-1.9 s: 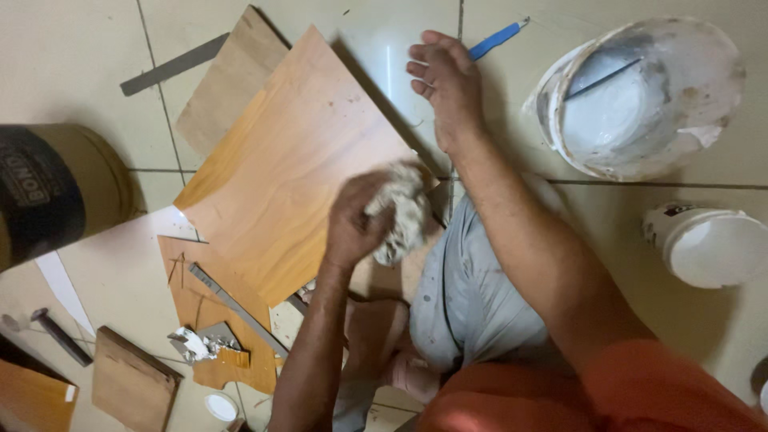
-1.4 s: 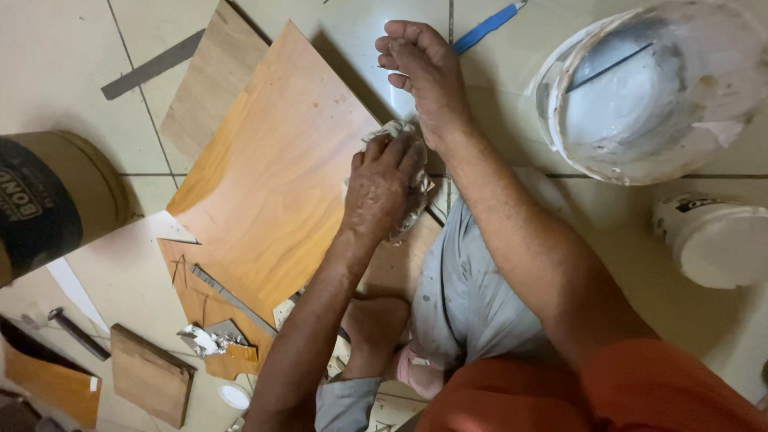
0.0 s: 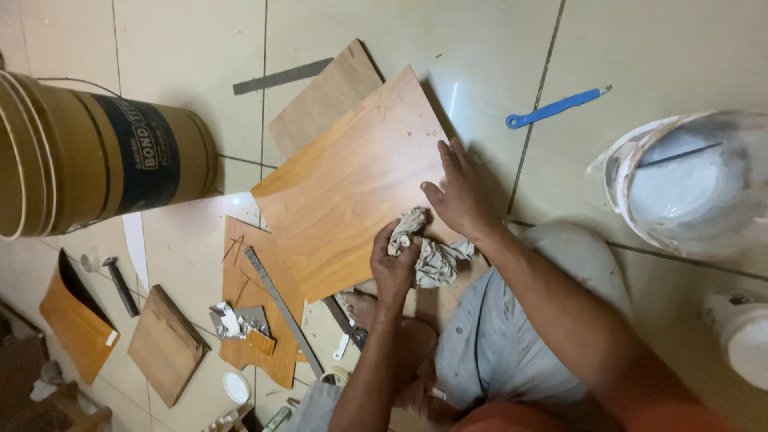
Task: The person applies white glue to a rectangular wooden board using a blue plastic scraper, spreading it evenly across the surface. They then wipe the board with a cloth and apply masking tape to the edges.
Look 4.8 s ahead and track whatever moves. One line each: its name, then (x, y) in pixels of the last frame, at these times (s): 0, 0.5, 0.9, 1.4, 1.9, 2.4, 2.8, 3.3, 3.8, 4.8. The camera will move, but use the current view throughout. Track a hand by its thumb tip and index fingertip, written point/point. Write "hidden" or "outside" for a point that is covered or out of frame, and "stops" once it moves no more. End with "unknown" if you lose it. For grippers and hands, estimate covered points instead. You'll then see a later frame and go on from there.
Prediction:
laminated wooden board unit: (358, 186) (360, 190) (375, 185) (382, 181) (382, 183) (379, 186) (379, 185) (380, 185) (378, 185) (363, 198)
crumpled off-white cloth: (428, 250) (388, 194) (418, 197) (280, 279) (302, 284) stops
left hand: (417, 242)/(400, 221) (358, 186)/(353, 175) (365, 196)/(361, 188) (280, 282)/(268, 274) (316, 278)/(317, 281) (320, 283)/(319, 289) (326, 292)/(314, 287) (332, 294)/(318, 290) (324, 295)/(317, 288) (459, 243)/(448, 226)
right hand: (424, 187)/(444, 143) (431, 148)/(443, 119) (444, 140)/(455, 114) (456, 132)/(465, 101) (454, 131)/(464, 102) (453, 134)/(462, 104) (457, 131)/(465, 99) (458, 130)/(461, 100) (459, 136)/(462, 102) (431, 129)/(429, 109)

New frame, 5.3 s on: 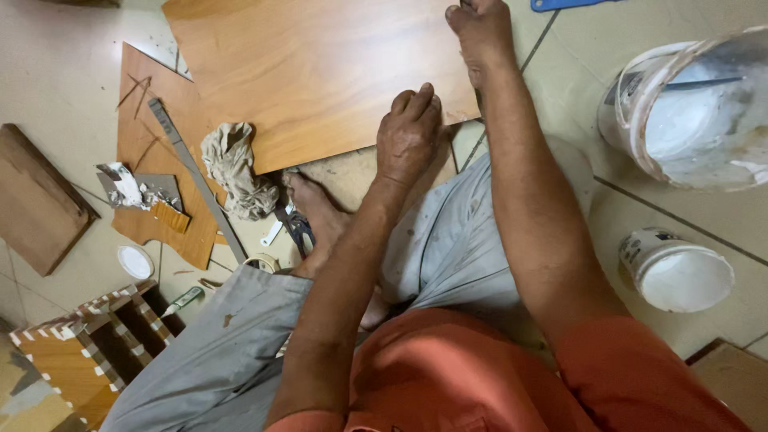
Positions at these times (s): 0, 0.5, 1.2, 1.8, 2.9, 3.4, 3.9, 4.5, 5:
crumpled off-white cloth: (238, 172) (238, 172) (255, 137) (230, 169) (471, 115) (458, 123) (469, 120) (480, 153) (440, 129)
left hand: (440, 125)/(437, 100) (446, 130)/(438, 100) (246, 142)/(214, 137) (173, 171)/(186, 167) (459, 143)/(471, 119) (428, 152)/(443, 125) (445, 152)/(453, 133) (463, 160)/(480, 141) (443, 145)/(439, 122)
right hand: (441, 2)/outside (442, 1)/(448, 1) outside outside outside unknown

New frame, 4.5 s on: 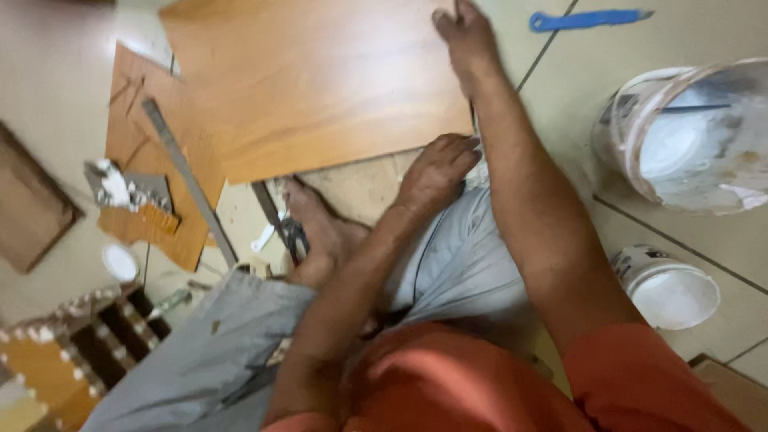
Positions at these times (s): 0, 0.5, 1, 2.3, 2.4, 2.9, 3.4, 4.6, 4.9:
laminated wooden board unit: (322, 74) (321, 73) (333, 68) (315, 58) (321, 49) (319, 50) (329, 51) (377, 106) (381, 107)
crumpled off-white cloth: (475, 166) (437, 140) (295, 184) (208, 197) (201, 199) stops
left hand: (459, 173)/(477, 154) (440, 157)/(436, 134) (280, 177)/(274, 172) (194, 170)/(195, 174) (241, 158)/(247, 163) (302, 150)/(330, 148) (330, 122)/(338, 122) (381, 168)/(386, 165) (387, 167)/(396, 164)
right hand: (428, 3)/outside (432, 6)/outside (444, 7)/outside (426, 23)/outside (417, 41)/outside (464, 115)/(445, 95) (612, 156)/(579, 122) (531, 205)/(538, 183) (447, 219)/(458, 195)

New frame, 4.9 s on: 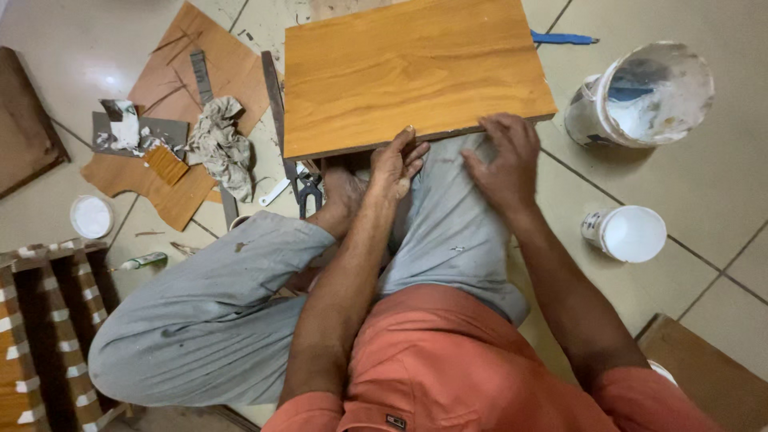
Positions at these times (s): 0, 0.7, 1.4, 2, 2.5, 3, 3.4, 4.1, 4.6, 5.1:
masking tape roll: (241, 223) (241, 223) (241, 223) (241, 223) (241, 223) (241, 223) (254, 225) (30, 280) (316, 195) (345, 195)
left hand: (411, 126)/(414, 131) (412, 127)/(418, 132) (314, 165)/(325, 166) (316, 184)/(320, 179) (169, 414)/(140, 396) (141, 365)/(128, 361) (266, 229)/(264, 228) (110, 306)/(77, 303) (338, 227)/(325, 214) (350, 208)/(334, 190)
right hand: (466, 155)/(483, 123) (478, 128)/(486, 88) (506, 275)/(530, 242) (530, 265)/(533, 242) (543, 249)/(542, 239) (538, 119)/(547, 112) (509, 140)/(516, 139) (405, 205)/(400, 187) (350, 207)/(343, 177) (356, 177)/(360, 172)

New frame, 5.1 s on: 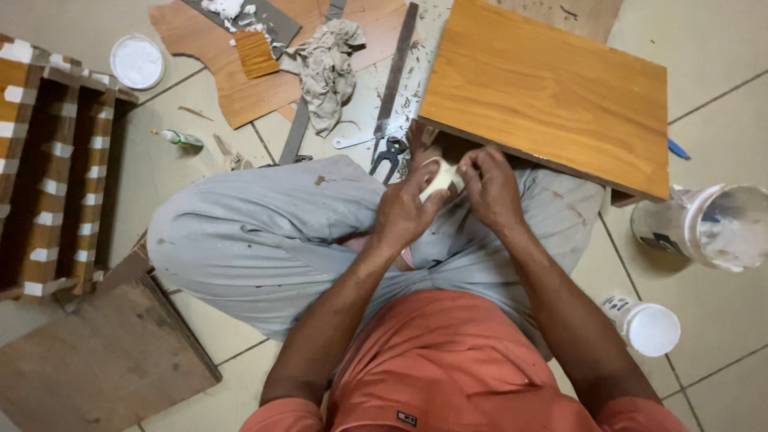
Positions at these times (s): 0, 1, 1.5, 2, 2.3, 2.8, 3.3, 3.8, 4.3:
masking tape roll: (440, 179) (421, 156) (420, 159) (435, 154) (451, 152) (436, 185) (459, 169) (468, 162) (468, 157)
left hand: (443, 193)/(435, 169) (430, 126)/(433, 131) (429, 126)/(432, 131) (437, 109)/(442, 121) (437, 111)/(441, 113) (431, 160)/(437, 151) (465, 170)/(456, 138) (466, 127)/(470, 135) (468, 128)/(473, 138)
right hand: (462, 167)/(466, 165) (437, 110)/(451, 100) (433, 125)/(436, 95) (440, 121)/(432, 102) (433, 122)/(429, 105) (425, 135)/(424, 79) (470, 150)/(475, 147) (464, 112)/(476, 106) (472, 113)/(479, 102)

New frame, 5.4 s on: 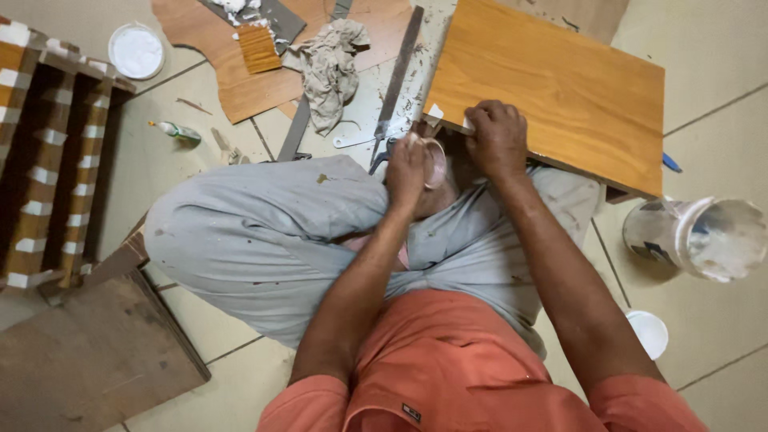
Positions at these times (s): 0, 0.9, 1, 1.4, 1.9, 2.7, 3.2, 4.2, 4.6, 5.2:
masking tape roll: (430, 163) (405, 134) (406, 134) (411, 138) (410, 136) (449, 167) (477, 165) (477, 167) (480, 170) (443, 179)
left hand: (425, 136)/(422, 132) (421, 144)/(427, 127) (422, 146)/(427, 129) (421, 145)/(427, 127) (421, 145)/(427, 125) (462, 182)/(468, 150) (493, 141)/(493, 148) (495, 134)/(494, 143) (491, 133)/(496, 141) (444, 157)/(446, 155)
right hand: (470, 135)/(469, 112) (427, 160)/(437, 128) (428, 160)/(437, 129) (425, 160)/(438, 125) (426, 158)/(437, 124) (467, 165)/(471, 162) (496, 131)/(504, 132) (495, 144)/(504, 127) (492, 141)/(500, 132) (521, 141)/(523, 119)

